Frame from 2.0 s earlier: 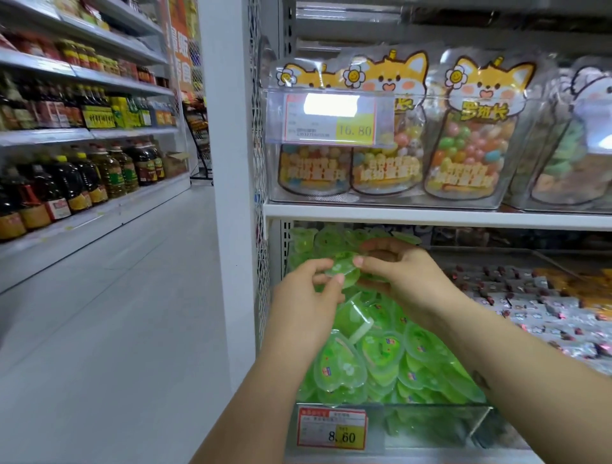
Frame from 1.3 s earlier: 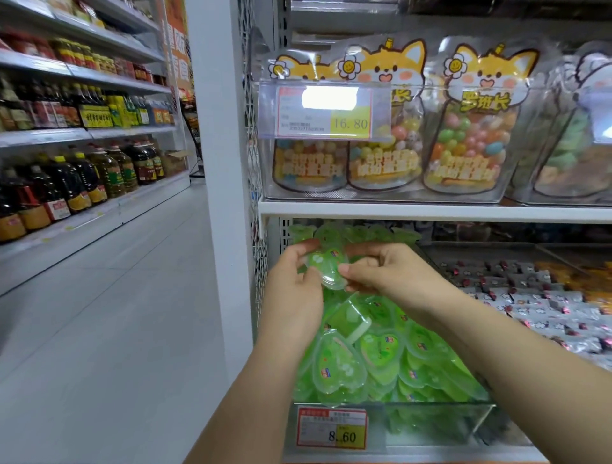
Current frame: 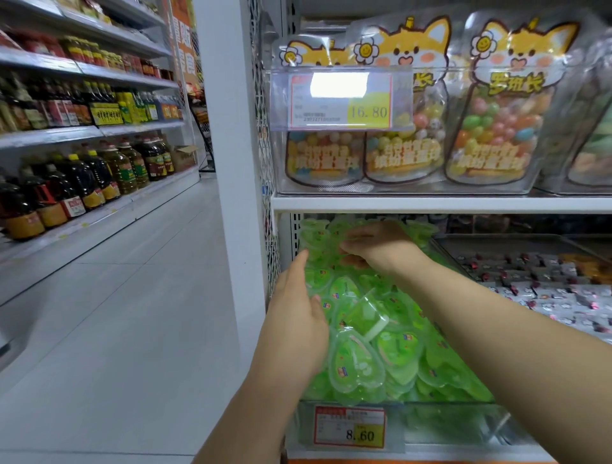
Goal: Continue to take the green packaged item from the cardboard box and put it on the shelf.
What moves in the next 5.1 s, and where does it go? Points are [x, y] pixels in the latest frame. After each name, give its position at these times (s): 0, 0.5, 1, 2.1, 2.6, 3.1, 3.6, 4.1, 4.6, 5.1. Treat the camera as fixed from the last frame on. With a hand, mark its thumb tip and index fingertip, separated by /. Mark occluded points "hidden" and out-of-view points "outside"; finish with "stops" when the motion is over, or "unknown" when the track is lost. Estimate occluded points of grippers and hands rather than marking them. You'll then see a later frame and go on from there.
green heart-shaped jelly cup: [363, 317] [358, 309] [362, 282] [355, 244] [345, 252] [345, 253] [345, 256] [345, 256] hidden hidden
left hand: [315, 286]/[306, 236] [336, 303]/[349, 281] [352, 292]/[351, 265] [318, 281]/[324, 245] [319, 282]/[330, 246] [321, 282]/[332, 248] [319, 287]/[332, 253] [368, 330]/[360, 293] [353, 306]/[343, 275] [357, 313]/[351, 276]
right hand: [339, 245]/[339, 239] [366, 331]/[358, 297] [374, 303]/[374, 279] [346, 260]/[355, 239] [346, 261]/[349, 239] [347, 260]/[346, 237] [357, 267]/[353, 241] [394, 362]/[382, 336] [339, 269]/[328, 242] [348, 260]/[329, 228]

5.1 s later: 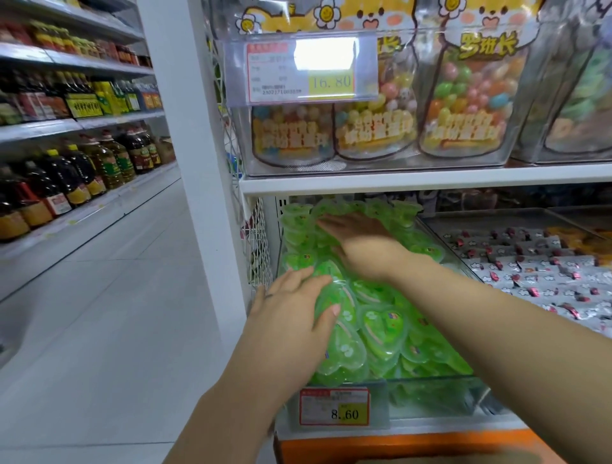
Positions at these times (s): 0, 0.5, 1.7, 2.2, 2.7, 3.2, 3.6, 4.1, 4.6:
left hand: [338, 296]/[332, 259] [343, 317]/[344, 281] [341, 306]/[349, 278] [349, 338]/[348, 273] [347, 340]/[357, 277] [350, 326]/[352, 269] [361, 342]/[354, 270] [371, 350]/[357, 270] [402, 343]/[390, 270]
right hand: [333, 244]/[312, 212] [335, 253]/[314, 222] [325, 260]/[316, 226] [326, 260]/[316, 227] [326, 260]/[316, 227] [326, 260]/[315, 227] [326, 260]/[315, 225] [341, 265]/[325, 233] [417, 299]/[398, 277]

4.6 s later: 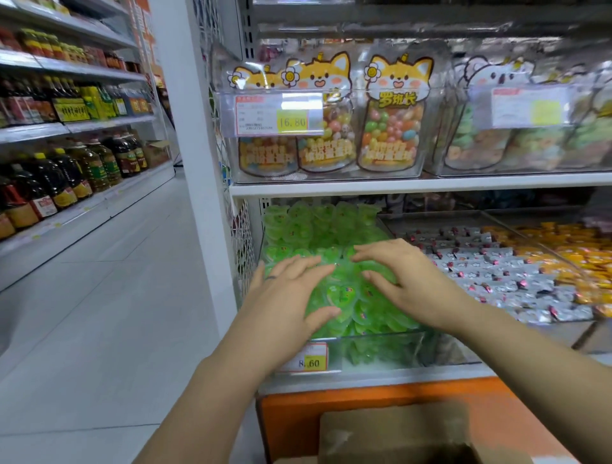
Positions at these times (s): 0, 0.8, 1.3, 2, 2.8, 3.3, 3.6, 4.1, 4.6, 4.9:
open cardboard box: [397, 438] [397, 438] outside outside outside outside stops
bunch of green jelly cups: hidden hidden hidden outside outside outside outside [313, 463] [315, 456] [316, 455]
left hand: [344, 301]/[339, 252] outside/[383, 463] outside outside outside outside/[357, 447] outside/[313, 437] outside/[306, 430] outside/[310, 425] outside/[311, 423]
right hand: [361, 274]/[349, 259] outside/[470, 443] outside outside outside outside/[423, 451] outside outside outside outside

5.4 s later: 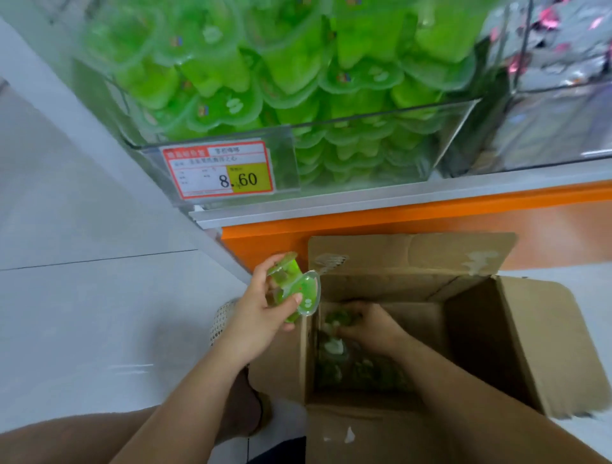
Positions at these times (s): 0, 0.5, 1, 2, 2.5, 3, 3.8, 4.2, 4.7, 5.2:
bunch of green jelly cups: [295, 287] [346, 299] hidden outside outside hidden hidden hidden hidden hidden
handful of green jelly cups: [341, 319] [430, 282] outside outside outside hidden hidden hidden hidden hidden
left hand: [301, 295]/[291, 253] [356, 316]/[361, 239] unknown
right hand: [331, 329]/[333, 311] [405, 317]/[390, 277] outside outside outside outside unknown

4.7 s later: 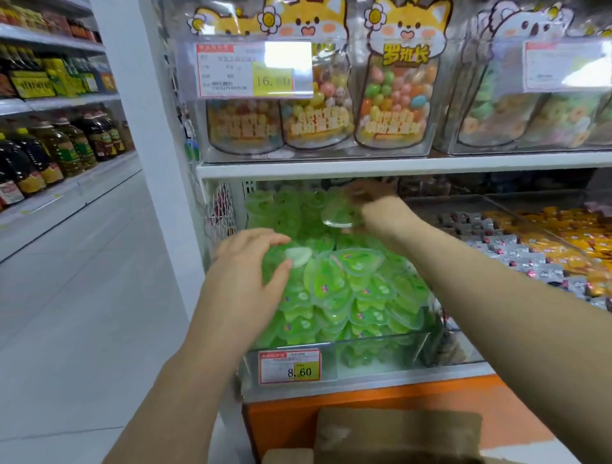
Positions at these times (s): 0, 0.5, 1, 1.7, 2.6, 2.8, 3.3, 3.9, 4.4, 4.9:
green heart-shaped jelly cup: [339, 210] [326, 202] [316, 204] hidden hidden hidden hidden hidden hidden hidden
green heart-shaped jelly cup: [359, 262] [359, 262] [359, 262] [361, 259] [349, 215] [348, 214] [346, 211] [349, 211] hidden hidden
green heart-shaped jelly cup: [326, 279] [326, 279] [326, 279] [326, 279] [326, 279] [326, 279] [326, 279] [326, 279] [326, 273] [384, 209]
left hand: [289, 257]/[291, 237] [295, 262]/[298, 244] [296, 262]/[298, 242] [298, 269]/[301, 250] [302, 264]/[305, 245] [302, 265]/[305, 246] [302, 263]/[305, 245] [294, 261]/[291, 221] [295, 273]/[297, 250] [306, 267]/[308, 246]
right hand: [348, 197]/[338, 190] [312, 205]/[317, 192] [306, 209]/[296, 201] [353, 280]/[338, 245] [328, 229]/[353, 212] [329, 227]/[354, 204] [350, 226]/[337, 207] [353, 223]/[340, 200] [318, 280]/[315, 261] [397, 214]/[402, 202]

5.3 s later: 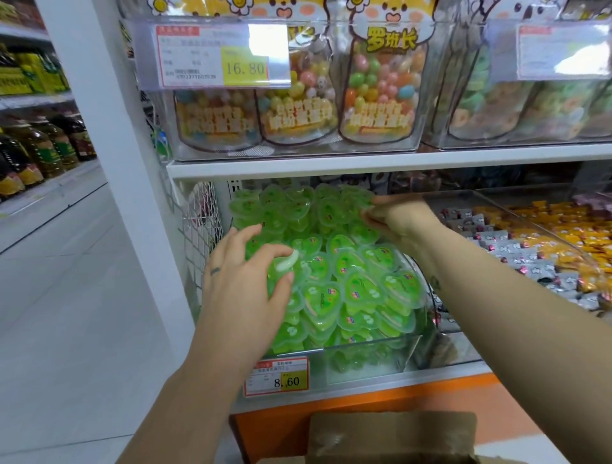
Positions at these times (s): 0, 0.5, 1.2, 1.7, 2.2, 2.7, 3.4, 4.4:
green heart-shaped jelly cup: [359, 210] [355, 207] [351, 199] [351, 199] hidden hidden hidden hidden
green heart-shaped jelly cup: [285, 264] [285, 264] [285, 264] [322, 242] [375, 245] [392, 209] [371, 221] [366, 219]
left hand: [290, 269]/[292, 249] [290, 271]/[293, 250] [267, 276]/[251, 221] [263, 275]/[254, 227] [378, 274]/[373, 223] [356, 267]/[355, 240] [350, 271]/[351, 245] [248, 277]/[251, 222]
right hand: [365, 214]/[367, 204] [370, 222]/[365, 209] [287, 272]/[278, 224] [308, 251]/[308, 216] [383, 223]/[370, 229] [400, 199]/[393, 206] [377, 216]/[380, 206] [293, 264]/[283, 245]

